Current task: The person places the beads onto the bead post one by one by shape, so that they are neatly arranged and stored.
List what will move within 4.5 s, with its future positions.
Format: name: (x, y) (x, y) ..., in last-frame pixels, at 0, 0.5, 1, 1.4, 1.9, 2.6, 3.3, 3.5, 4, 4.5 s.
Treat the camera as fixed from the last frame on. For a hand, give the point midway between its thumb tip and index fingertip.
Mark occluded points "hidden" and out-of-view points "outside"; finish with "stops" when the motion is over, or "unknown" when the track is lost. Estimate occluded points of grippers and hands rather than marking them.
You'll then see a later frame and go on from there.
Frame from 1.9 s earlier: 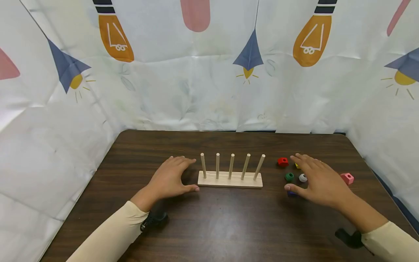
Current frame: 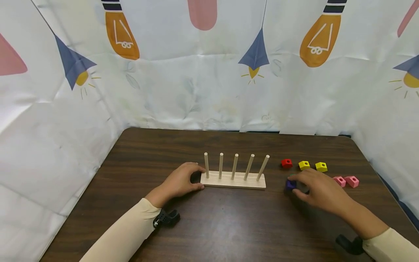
purple cube bead: (291, 186) (286, 170) (284, 160) (280, 156) (273, 153) (263, 153) (252, 152) (248, 153) (243, 153) (236, 153)
right hand: (286, 188) (282, 173) (281, 164) (278, 159) (270, 156) (259, 155) (248, 154) (244, 154) (239, 154) (232, 155)

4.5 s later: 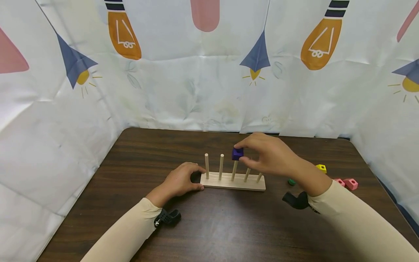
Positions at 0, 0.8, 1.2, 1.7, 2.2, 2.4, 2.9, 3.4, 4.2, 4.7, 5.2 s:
purple cube bead: (238, 154) (226, 153) (220, 153) (213, 154) (207, 153) (207, 154) (206, 155) (206, 157) (207, 168) (208, 172) (208, 175)
right hand: (233, 156) (221, 154) (213, 154) (207, 154) (201, 154) (200, 154) (199, 157) (200, 156) (204, 162) (203, 169) (204, 171)

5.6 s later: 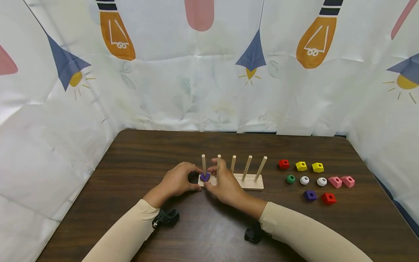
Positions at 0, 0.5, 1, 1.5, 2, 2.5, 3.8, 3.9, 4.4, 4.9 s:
purple cube bead: (310, 196) (310, 196) (310, 196) (310, 196) (310, 196) (309, 195) (291, 185) (290, 183) (287, 170) (284, 160)
right hand: (202, 173) (211, 183) (236, 194) (265, 193) (291, 190) (303, 196) (287, 188) (286, 185) (283, 173) (281, 164)

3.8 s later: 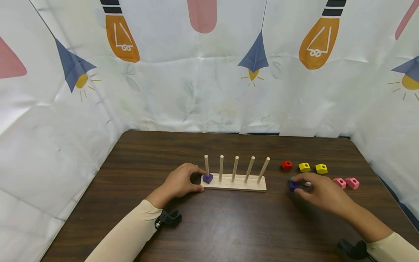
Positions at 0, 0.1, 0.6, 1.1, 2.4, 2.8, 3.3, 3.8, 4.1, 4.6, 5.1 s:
purple cube bead: (294, 186) (293, 184) (290, 170) (287, 161) (267, 156) (260, 155) (251, 155) (244, 155) (240, 156) (233, 155) (225, 155)
right hand: (290, 189) (289, 186) (286, 174) (284, 165) (264, 160) (257, 159) (247, 158) (240, 159) (236, 159) (228, 158) (221, 157)

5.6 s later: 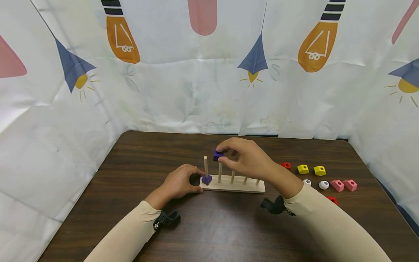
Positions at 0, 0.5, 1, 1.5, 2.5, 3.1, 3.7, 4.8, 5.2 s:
purple cube bead: (218, 156) (212, 155) (207, 154) (205, 157) (206, 164) (206, 173) (207, 176) stops
right hand: (212, 158) (205, 157) (200, 156) (196, 159) (200, 158) (205, 163) (204, 167) (229, 197) (255, 195)

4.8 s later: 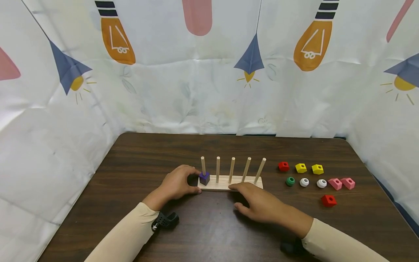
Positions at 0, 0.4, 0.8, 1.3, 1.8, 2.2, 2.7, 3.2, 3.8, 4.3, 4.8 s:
red cube bead: (329, 200) (329, 200) (329, 200) (329, 200) (329, 200) (328, 200) (306, 195) (289, 187) (284, 170) (281, 160) (274, 156)
right hand: (226, 197) (252, 195) (281, 192) (305, 198) (318, 204) (322, 204) (299, 200) (284, 189) (279, 173) (275, 163) (267, 159)

